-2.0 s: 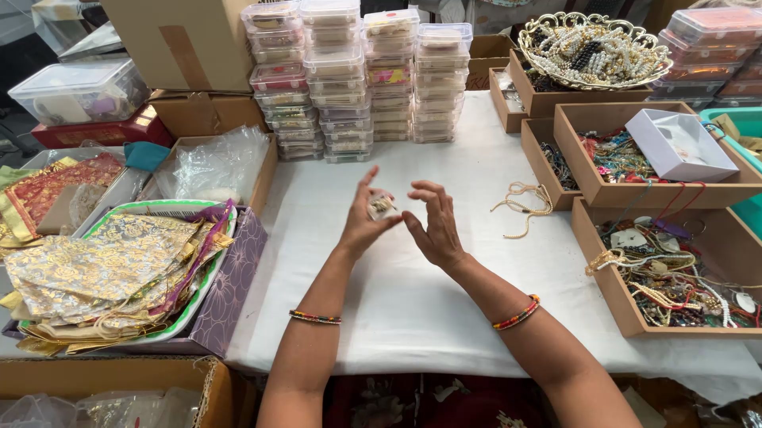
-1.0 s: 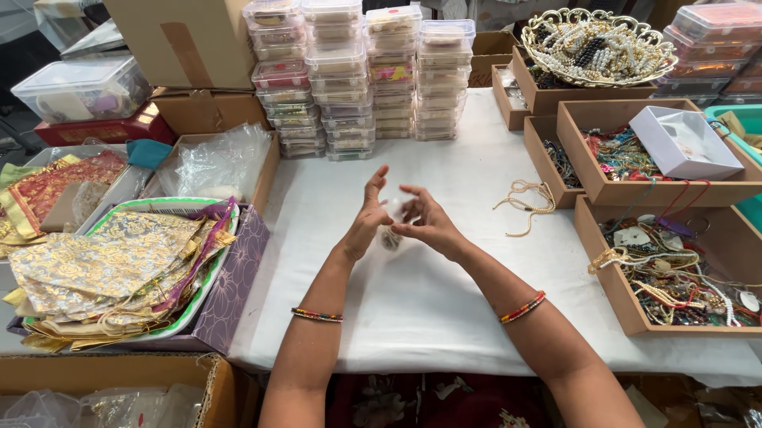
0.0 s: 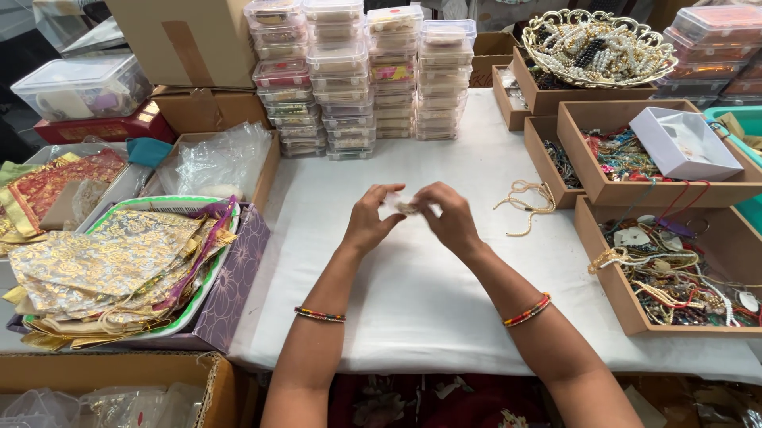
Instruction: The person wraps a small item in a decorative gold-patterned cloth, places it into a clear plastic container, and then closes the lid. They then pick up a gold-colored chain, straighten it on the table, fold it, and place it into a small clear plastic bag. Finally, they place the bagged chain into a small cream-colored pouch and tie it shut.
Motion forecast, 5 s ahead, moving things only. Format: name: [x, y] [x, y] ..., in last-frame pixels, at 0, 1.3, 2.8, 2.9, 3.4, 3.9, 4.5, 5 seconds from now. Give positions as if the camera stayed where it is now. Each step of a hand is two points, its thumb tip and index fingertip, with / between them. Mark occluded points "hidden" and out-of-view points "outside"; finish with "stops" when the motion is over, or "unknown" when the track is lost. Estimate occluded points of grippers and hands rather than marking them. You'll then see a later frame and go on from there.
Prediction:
small clear plastic bag with jewelry: [404, 207] [389, 233] [383, 232] [383, 231] [384, 232] [386, 230] [424, 210] [435, 203]
gold-patterned cloth pouch: [107, 256] [107, 256] [107, 256] [107, 256] [129, 260] [116, 148] [376, 213] [388, 214]
left hand: [406, 217]/[403, 185] [380, 209]/[387, 204] [90, 241]/[72, 237] [145, 256]/[122, 237] [122, 257]/[123, 245] [84, 152]/[96, 147] [331, 173]/[324, 165] [381, 238]/[369, 214]
right hand: [415, 204]/[417, 198] [385, 234]/[394, 194] [385, 244]/[388, 209] [385, 245]/[388, 210] [384, 246]/[387, 211] [387, 245]/[390, 211] [419, 224]/[422, 197] [443, 213]/[446, 192]

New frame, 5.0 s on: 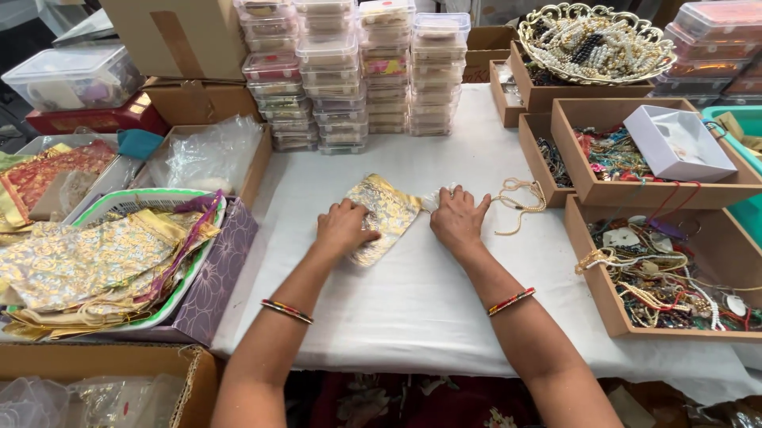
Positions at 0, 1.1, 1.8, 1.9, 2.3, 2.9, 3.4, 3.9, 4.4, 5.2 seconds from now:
small clear plastic bag with jewelry: [433, 202] [428, 198] [435, 197] [426, 208] [407, 211] hidden hidden hidden hidden hidden
gold-patterned cloth pouch: [381, 214] [349, 190] [354, 192] [357, 192] [360, 192] [355, 192] [361, 189] [366, 193] [337, 187] [414, 199]
left hand: [378, 236]/[367, 213] [380, 212]/[379, 206] [386, 212]/[394, 197] [386, 222]/[399, 196] [388, 228]/[400, 191] [388, 223]/[406, 190] [389, 223]/[410, 187] [356, 187]/[361, 166] [296, 184]/[299, 174] [388, 204]/[390, 201]
right hand: [442, 212]/[445, 192] [416, 209]/[435, 180] [457, 181]/[441, 181] [448, 188]/[431, 190] [430, 207]/[440, 183] [405, 233]/[398, 229] [386, 214]/[381, 200] [396, 224]/[404, 224] [373, 181]/[379, 186] [467, 175]/[451, 181]

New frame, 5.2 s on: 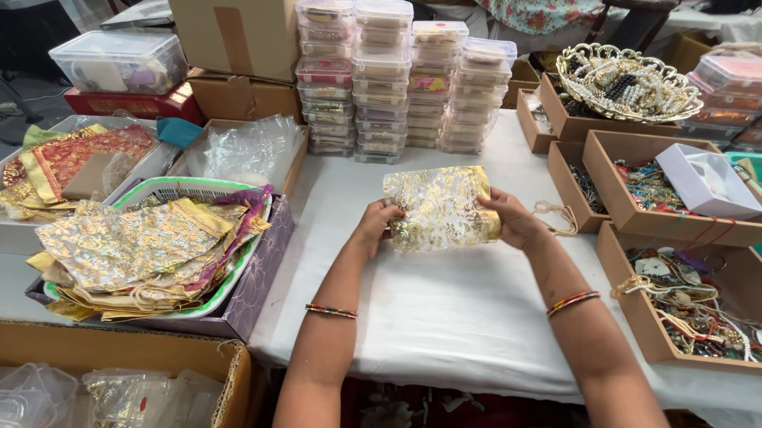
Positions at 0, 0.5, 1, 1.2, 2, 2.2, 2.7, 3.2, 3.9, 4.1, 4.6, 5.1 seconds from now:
gold-patterned cloth pouch: [438, 208] [436, 217] [437, 223] [434, 213] [432, 169] [452, 196] [450, 192] [439, 210] [424, 207] [429, 208] [444, 228] [424, 237]
left hand: [403, 211]/[405, 209] [407, 229]/[405, 217] [404, 218]/[408, 211] [387, 209]/[398, 206] [411, 210]/[396, 179] [425, 220]/[411, 183] [427, 224]/[422, 204] [426, 228]/[428, 220] [410, 218]/[412, 214] [405, 215]/[412, 214] [432, 244]/[435, 225] [411, 223]/[416, 214]
right hand: [485, 190]/[467, 195] [470, 218]/[466, 206] [474, 211]/[471, 211] [480, 214]/[476, 214] [486, 194]/[449, 194] [445, 217]/[434, 207] [446, 216]/[439, 210] [444, 221]/[437, 212] [436, 239]/[427, 213] [432, 235]/[429, 217] [454, 212]/[445, 207] [430, 249]/[428, 234]

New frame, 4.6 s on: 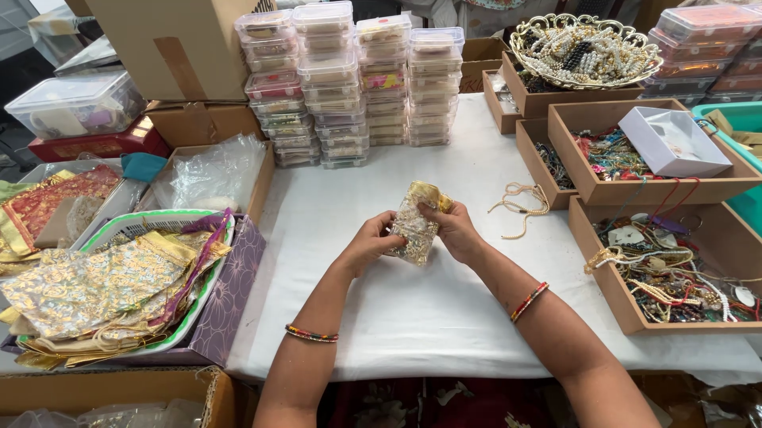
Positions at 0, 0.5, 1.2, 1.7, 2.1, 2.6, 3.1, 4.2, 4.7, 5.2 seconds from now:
gold-patterned cloth pouch: [417, 222] [397, 234] [405, 226] [410, 229] [403, 229] [400, 226] [409, 237] [430, 224] [409, 229] [417, 226]
left hand: [406, 240]/[409, 221] [385, 222]/[390, 213] [402, 229]/[395, 210] [407, 245]/[404, 232] [408, 234]/[395, 218] [395, 218]/[391, 221] [406, 229]/[400, 230] [398, 211]/[396, 202] [405, 227]/[392, 186] [180, 247]/[156, 226]
right hand: [423, 206]/[416, 202] [402, 245]/[397, 231] [414, 218]/[410, 215] [420, 218]/[414, 216] [405, 231]/[401, 223] [418, 216]/[414, 205] [410, 233]/[406, 228] [422, 218]/[425, 218] [412, 225]/[414, 219] [420, 217]/[422, 215]

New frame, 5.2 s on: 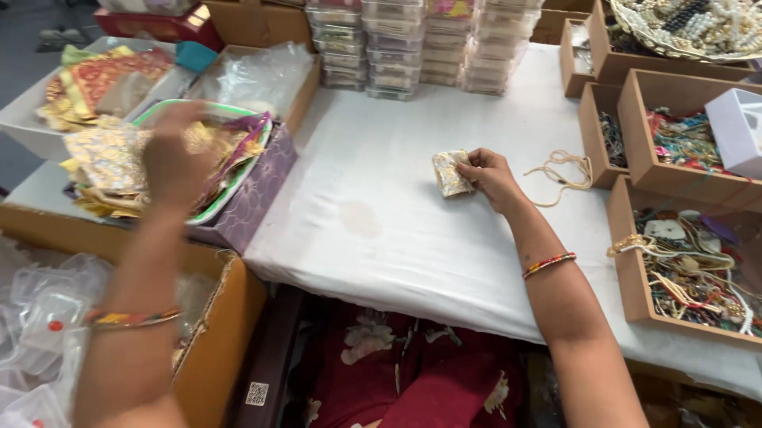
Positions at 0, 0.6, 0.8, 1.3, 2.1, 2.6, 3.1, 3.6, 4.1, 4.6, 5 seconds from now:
gold-patterned cloth pouch: [452, 172] [456, 167] [458, 166] [455, 167] [499, 146] [489, 140] [521, 128] [472, 140] [468, 142] [458, 165] [459, 178]
small clear plastic lidded container: hidden [91, 360] [92, 354] [74, 191] [454, 157] [454, 161] [464, 162] [462, 158] [463, 104] [457, 161] [458, 172]
left hand: [225, 133]/[206, 107] [82, 337]/[67, 352] [98, 320]/[79, 329] [65, 177]/[38, 160] [450, 193]/[465, 127] [449, 171]/[446, 141] [457, 183]/[452, 130] [450, 200]/[453, 119] [436, 151]/[448, 100] [454, 195]/[447, 130] [453, 199]/[451, 153]
right hand: [457, 164]/[460, 163] [463, 157]/[464, 156] [464, 158]/[464, 157] [459, 157]/[461, 156] [509, 142]/[513, 140] [497, 157]/[495, 148] [514, 135]/[518, 131] [486, 151]/[487, 136] [487, 148]/[482, 135] [466, 163]/[458, 151] [460, 172]/[464, 155]

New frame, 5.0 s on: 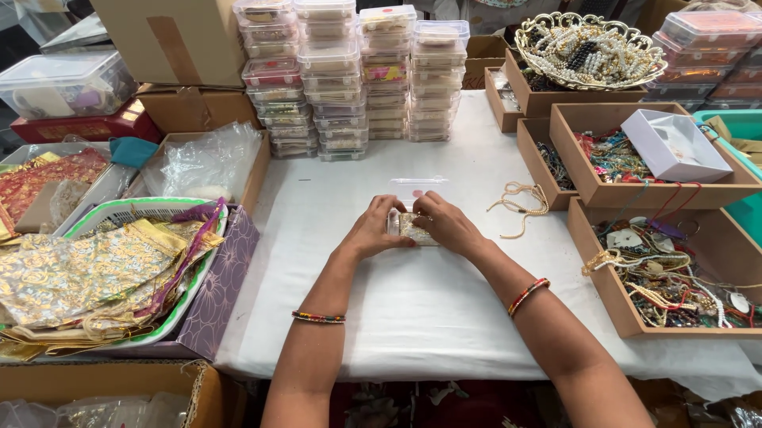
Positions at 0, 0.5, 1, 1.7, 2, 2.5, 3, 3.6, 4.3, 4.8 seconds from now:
gold-patterned cloth pouch: [414, 227] [405, 221] [409, 220] [411, 210] [408, 216] [409, 215] hidden hidden hidden hidden
small clear plastic lidded container: [412, 221] [408, 216] [410, 219] [411, 209] [408, 213] [408, 212] [403, 40] [372, 28] hidden hidden
gold-colored chain: [520, 204] [520, 204] [520, 204] [520, 204] [520, 204] [520, 204] [520, 204] [520, 204] [437, 207] [405, 213]
left hand: [413, 248]/[402, 205] [411, 238]/[385, 197] [407, 250]/[397, 214] [405, 222]/[396, 193] [402, 213]/[399, 190] [399, 209]/[401, 189] [367, 184]/[337, 170] [368, 181]/[337, 160] [390, 219]/[386, 196] [373, 222]/[376, 216]
right hand: [414, 221]/[413, 205] [418, 223]/[419, 214] [414, 236]/[413, 218] [424, 223]/[424, 192] [422, 212]/[418, 187] [419, 208]/[414, 188] [379, 69]/[378, 47] [371, 87]/[368, 59] [415, 211]/[404, 200] [436, 213]/[437, 204]

